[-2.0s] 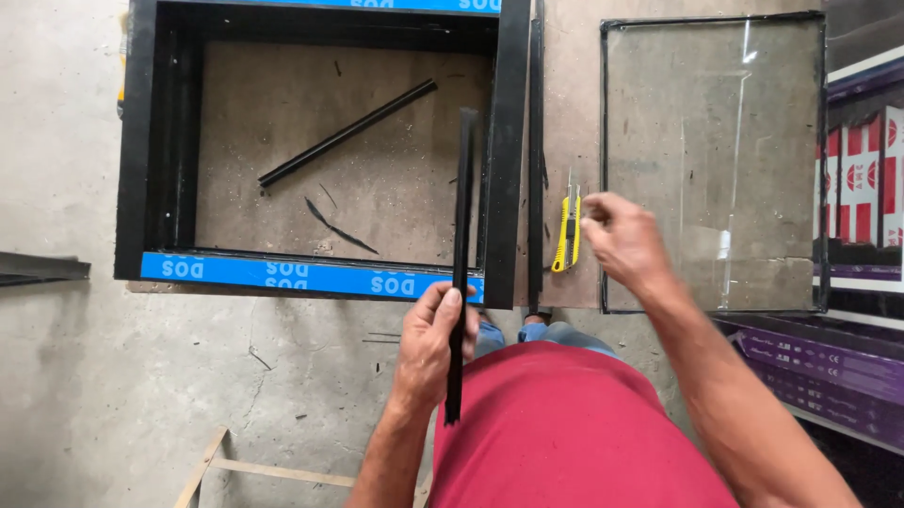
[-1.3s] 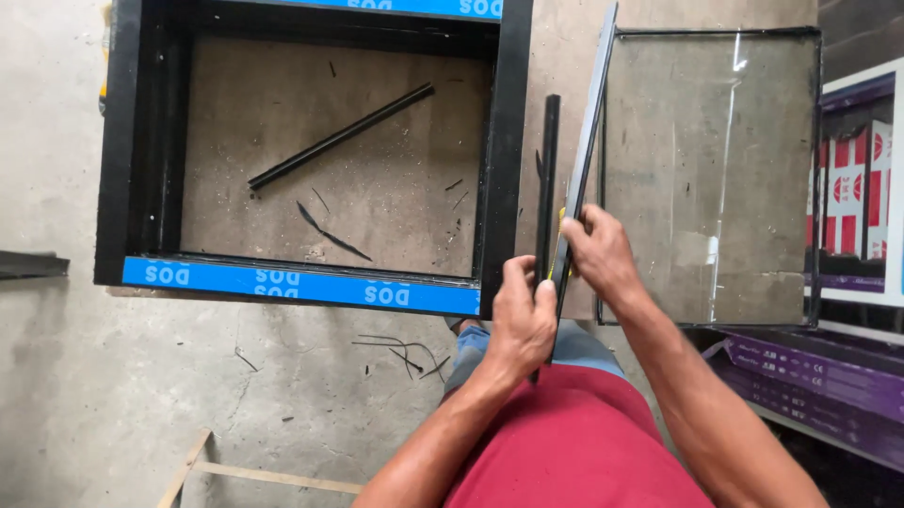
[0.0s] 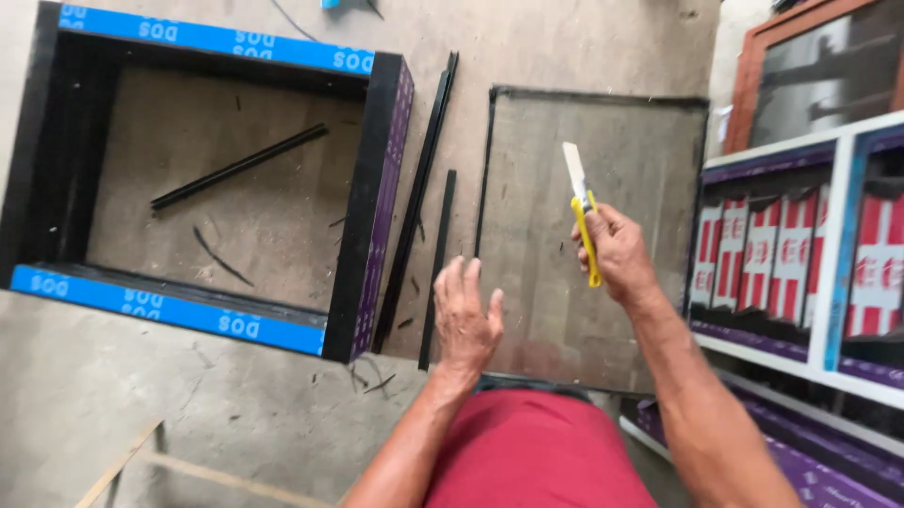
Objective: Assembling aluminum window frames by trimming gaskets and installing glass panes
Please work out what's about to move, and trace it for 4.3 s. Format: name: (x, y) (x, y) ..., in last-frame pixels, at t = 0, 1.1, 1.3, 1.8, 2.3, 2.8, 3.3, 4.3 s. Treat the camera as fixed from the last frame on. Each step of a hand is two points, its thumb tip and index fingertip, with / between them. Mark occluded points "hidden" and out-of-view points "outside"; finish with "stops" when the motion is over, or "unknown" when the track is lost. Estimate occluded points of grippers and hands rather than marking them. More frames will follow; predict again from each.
yellow utility knife: (583, 216) (538, 102) (535, 101) (520, 114) (529, 122) (524, 148) (522, 190) (509, 304)
left hand: (495, 296)/(474, 263) (508, 285)/(482, 255) (509, 286)/(483, 255) (510, 286)/(484, 254) (509, 285)/(483, 254) (508, 284)/(480, 255) (511, 291)/(456, 277) (521, 350)/(502, 358)
right hand: (587, 215)/(574, 214) (538, 105)/(524, 92) (536, 108)/(523, 91) (527, 117)/(510, 101) (531, 130)/(517, 114) (536, 158)/(510, 142) (526, 198)/(509, 191) (524, 318)/(495, 304)

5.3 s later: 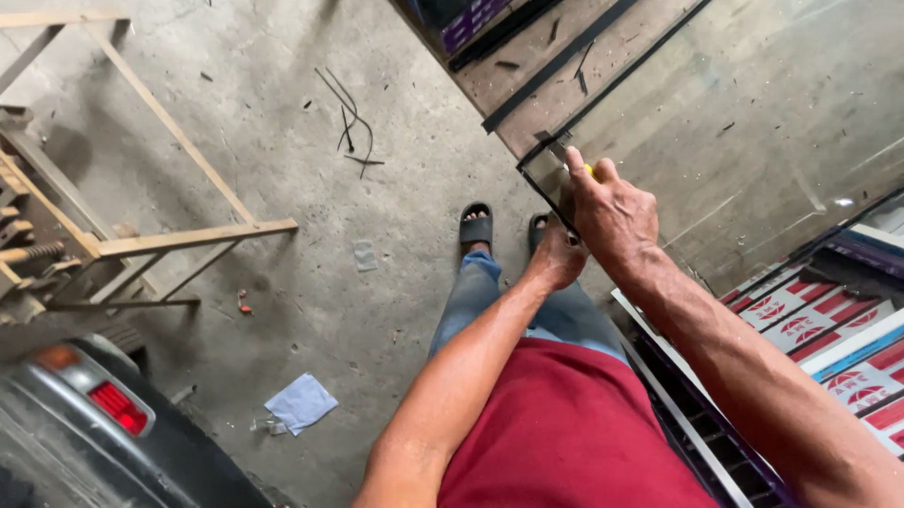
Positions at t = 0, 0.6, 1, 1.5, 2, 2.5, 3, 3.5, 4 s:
yellow utility knife: (581, 165) (580, 176) (573, 182) (620, 145) (746, 122) (830, 10) outside outside (697, 52)
thin black rubber gasket: (631, 68) (631, 68) (631, 68) (631, 68) (521, 7) (425, 242) (505, 213) (505, 222) (503, 207)
left hand: (588, 234)/(580, 221) (608, 263)/(576, 228) (611, 259)/(574, 228) (621, 242)/(561, 226) (521, 71)/(529, 78) (394, 221)/(395, 228) (583, 200)/(545, 220) (582, 199)/(544, 219) (583, 185)/(539, 200)
right hand: (577, 185)/(570, 157) (576, 190)/(563, 161) (569, 199)/(552, 174) (616, 162)/(604, 131) (737, 129)/(734, 102) (823, 6)/outside outside outside (703, 52)/(695, 24)

